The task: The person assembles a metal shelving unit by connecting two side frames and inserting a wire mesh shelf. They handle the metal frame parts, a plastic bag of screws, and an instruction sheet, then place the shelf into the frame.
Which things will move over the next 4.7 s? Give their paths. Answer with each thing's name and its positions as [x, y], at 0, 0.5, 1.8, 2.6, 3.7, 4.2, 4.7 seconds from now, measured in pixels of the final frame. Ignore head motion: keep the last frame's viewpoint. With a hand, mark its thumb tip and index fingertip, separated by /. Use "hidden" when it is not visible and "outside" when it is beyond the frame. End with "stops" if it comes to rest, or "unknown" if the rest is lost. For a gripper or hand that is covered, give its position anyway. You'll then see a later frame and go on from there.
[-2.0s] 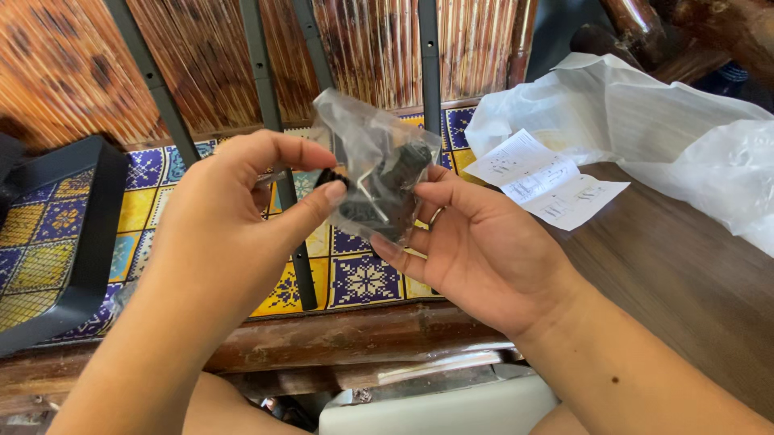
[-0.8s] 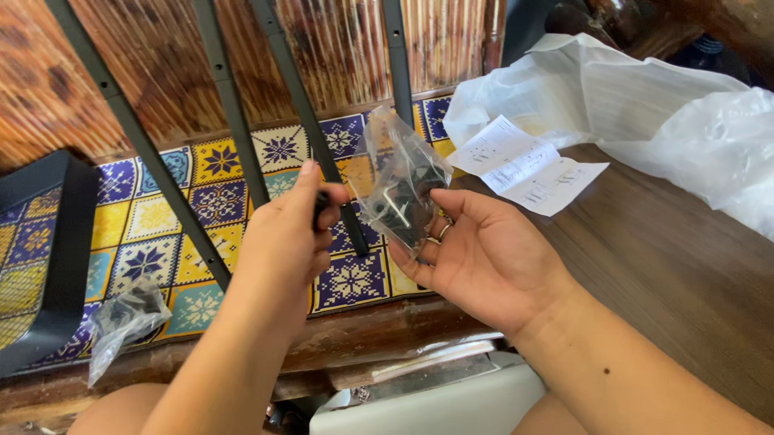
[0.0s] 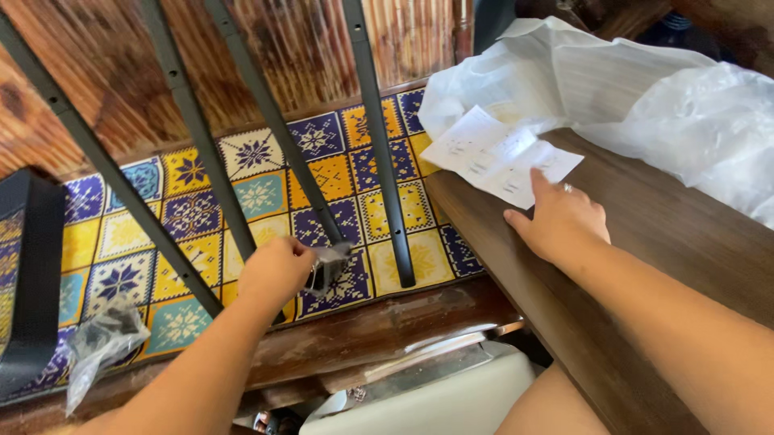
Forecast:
clear plastic bag of hardware: [329, 268] [345, 284] [307, 308] stops
small black caster wheel: hidden hidden hidden [52, 185] [32, 190] [20, 197] [9, 198]
white instruction sheet: [502, 157] [518, 143] [309, 103] [301, 109] [278, 108] [277, 113] [272, 115]
left hand: [312, 252]/[305, 256] [344, 265]/[340, 274] [168, 127]/[205, 125] [38, 112]/[71, 160] [23, 114]/[57, 162] [4, 118]/[43, 170] outside/[30, 169]
right hand: [510, 216]/[536, 173] [538, 181]/[534, 177] [491, 71]/[493, 34] [511, 52]/[517, 10] unknown

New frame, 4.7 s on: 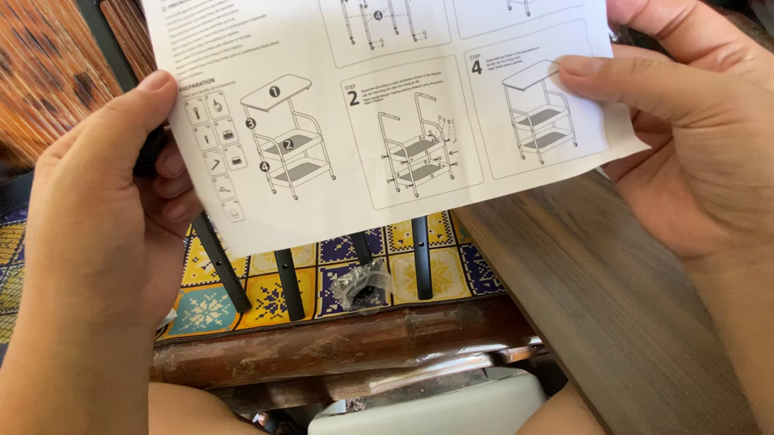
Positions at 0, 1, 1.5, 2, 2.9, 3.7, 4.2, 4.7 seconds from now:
small black caster wheel: [150, 152] [144, 155] [142, 158] [141, 163] [171, 185] stops
white instruction sheet: [389, 103] [387, 105] [387, 106] [388, 105] [394, 126] stops
left hand: [150, 85]/[169, 130] [145, 87]/[170, 127] [144, 91]/[173, 135] [144, 97]/[168, 134] [172, 124]/[192, 165] stops
right hand: [578, 66]/[579, 6] [580, 62]/[580, 10] [579, 60]/[575, 17] [582, 61]/[584, 12] [568, 83]/[555, 37] [566, 89]/[546, 53] [569, 90]/[547, 52] [571, 86]/[549, 53]

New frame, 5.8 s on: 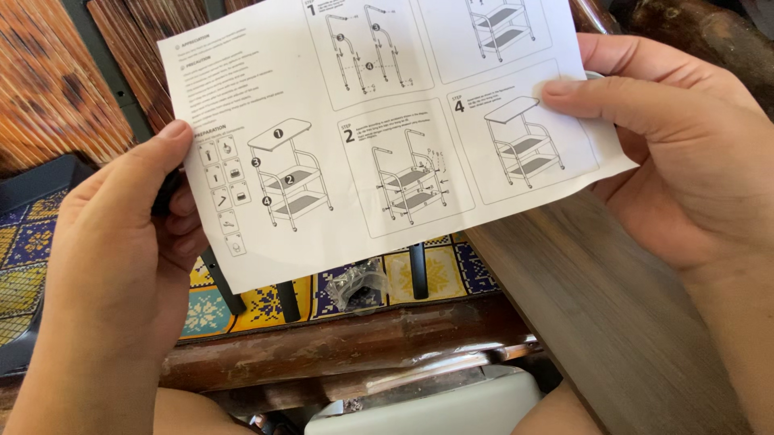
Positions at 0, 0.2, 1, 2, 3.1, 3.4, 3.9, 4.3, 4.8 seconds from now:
clear plastic bag of hardware: [357, 286] [357, 286] [357, 286] [362, 273] [161, 265] [177, 255] [181, 268] stops
small black caster wheel: [167, 193] [169, 194] [174, 198] hidden hidden hidden [193, 298] stops
white instruction sheet: [389, 133] [391, 132] [392, 137] [545, 169] [538, 210] stops
left hand: [168, 133]/[193, 169] [170, 134]/[193, 171] [174, 138]/[197, 177] [359, 273]/[336, 258] [142, 256]/[146, 271] [138, 243]/[139, 252] [135, 239]/[125, 229] [58, 271]/[8, 262] [61, 273]/[14, 272]
right hand: [560, 88]/[540, 58] [560, 91]/[538, 58] [557, 94]/[537, 64] [600, 210]/[600, 201] [349, 186]/[345, 177] [325, 182]/[324, 174] [297, 197]/[293, 195] [296, 204]/[290, 207] [276, 187]/[275, 194]

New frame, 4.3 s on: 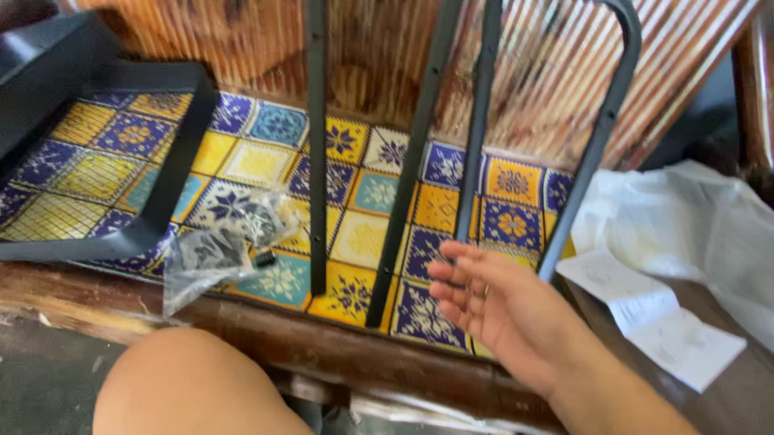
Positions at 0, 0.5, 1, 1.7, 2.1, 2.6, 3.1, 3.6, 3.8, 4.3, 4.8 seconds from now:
black wire mesh shelf tray: [48, 79] [59, 62] hidden outside outside outside outside outside outside outside outside
black metal side frame: [435, 73] [435, 73] [435, 73] [435, 73] [463, 42] outside outside outside outside outside outside
straight black metal leg tube: [560, 236] [560, 236] [560, 236] [560, 236] [560, 236] [560, 236] [531, 294] [499, 310] [528, 318] outside outside
left hand: [145, 189]/[103, 162] [150, 195]/[108, 176] [128, 294]/[28, 254] [736, 393]/outside [420, 137]/[377, 80] [431, 52]/[420, 99] outside/[418, 44] outside/[403, 58] outside outside outside
right hand: [470, 258]/[446, 251] [466, 237]/[442, 234] [492, 193]/[441, 187] outside outside outside outside outside outside unknown

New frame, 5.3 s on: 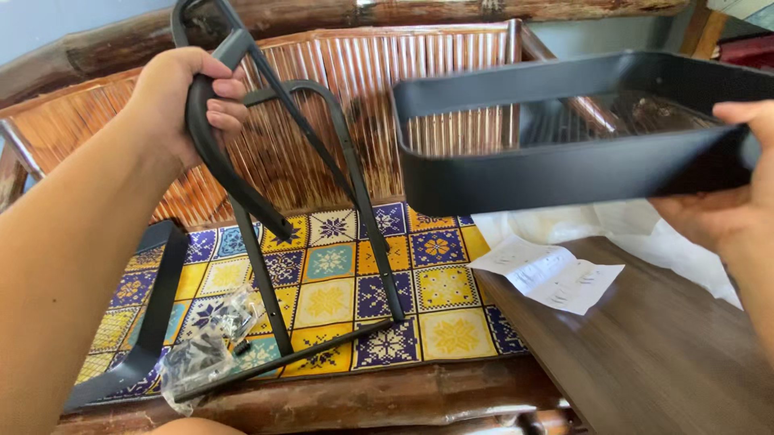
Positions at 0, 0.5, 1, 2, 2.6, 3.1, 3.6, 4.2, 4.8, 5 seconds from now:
black wire mesh shelf tray: [580, 130] [575, 219] [569, 250] [509, 259] stops
black metal side frame: [230, 60] [235, 77] [250, 80] [290, 50] [291, 31] [306, 42] [320, 44] [340, 42] [353, 41] [356, 40]
straight black metal leg tube: [288, 359] [288, 359] [288, 359] [288, 359] [289, 372] [306, 365] [296, 378] [276, 290] [344, 220] [354, 221]
left hand: [222, 69]/[229, 73] [239, 33]/[232, 42] [257, 19]/[248, 31] [226, 138]/[258, 172] [203, 404]/[177, 387] [216, 388]/[176, 391] [202, 392]/[160, 401] [201, 253]/[202, 250] [381, 161]/[383, 161] [388, 162]/[387, 158]
right hand: [718, 107]/[675, 122] [639, 209]/[632, 217] [626, 245]/[626, 257] [320, 78]/[321, 115] [318, 46]/[313, 83] [324, 46]/[320, 79] [336, 37]/[328, 72] [349, 30]/[342, 66] [360, 26]/[346, 60] [363, 21]/[351, 55]

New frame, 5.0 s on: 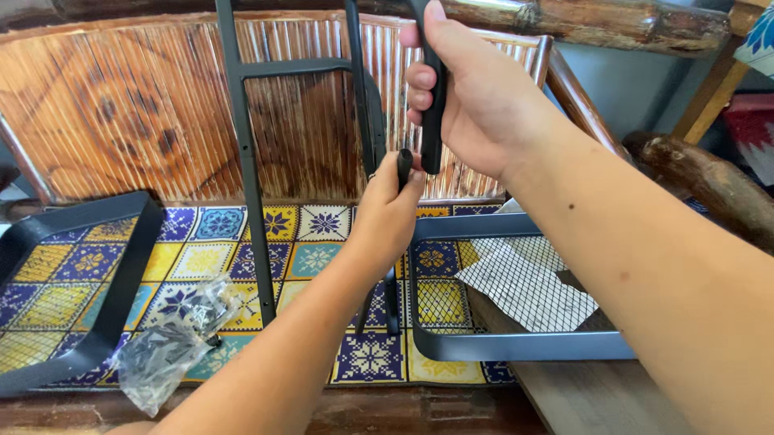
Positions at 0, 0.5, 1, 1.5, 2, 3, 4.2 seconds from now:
black metal side frame: [423, 30] [404, 44] [399, 56] [395, 54] [394, 77] [386, 132] [426, 87]
straight black metal leg tube: [385, 239] [397, 249] [388, 261] [389, 260] [398, 275] [412, 256] [425, 240]
left hand: [421, 172]/[419, 167] [422, 180]/[422, 176] [416, 176]/[418, 173] [417, 179]/[418, 175] [420, 173]/[413, 153] [441, 186]/[426, 155] [409, 43]/[424, 59]
right hand: [436, 9]/[413, 48] outside/[385, 24] outside/[375, 30] outside/[372, 28] [387, 13]/[370, 47] [404, 90]/[412, 121] [446, 84]/[417, 99]

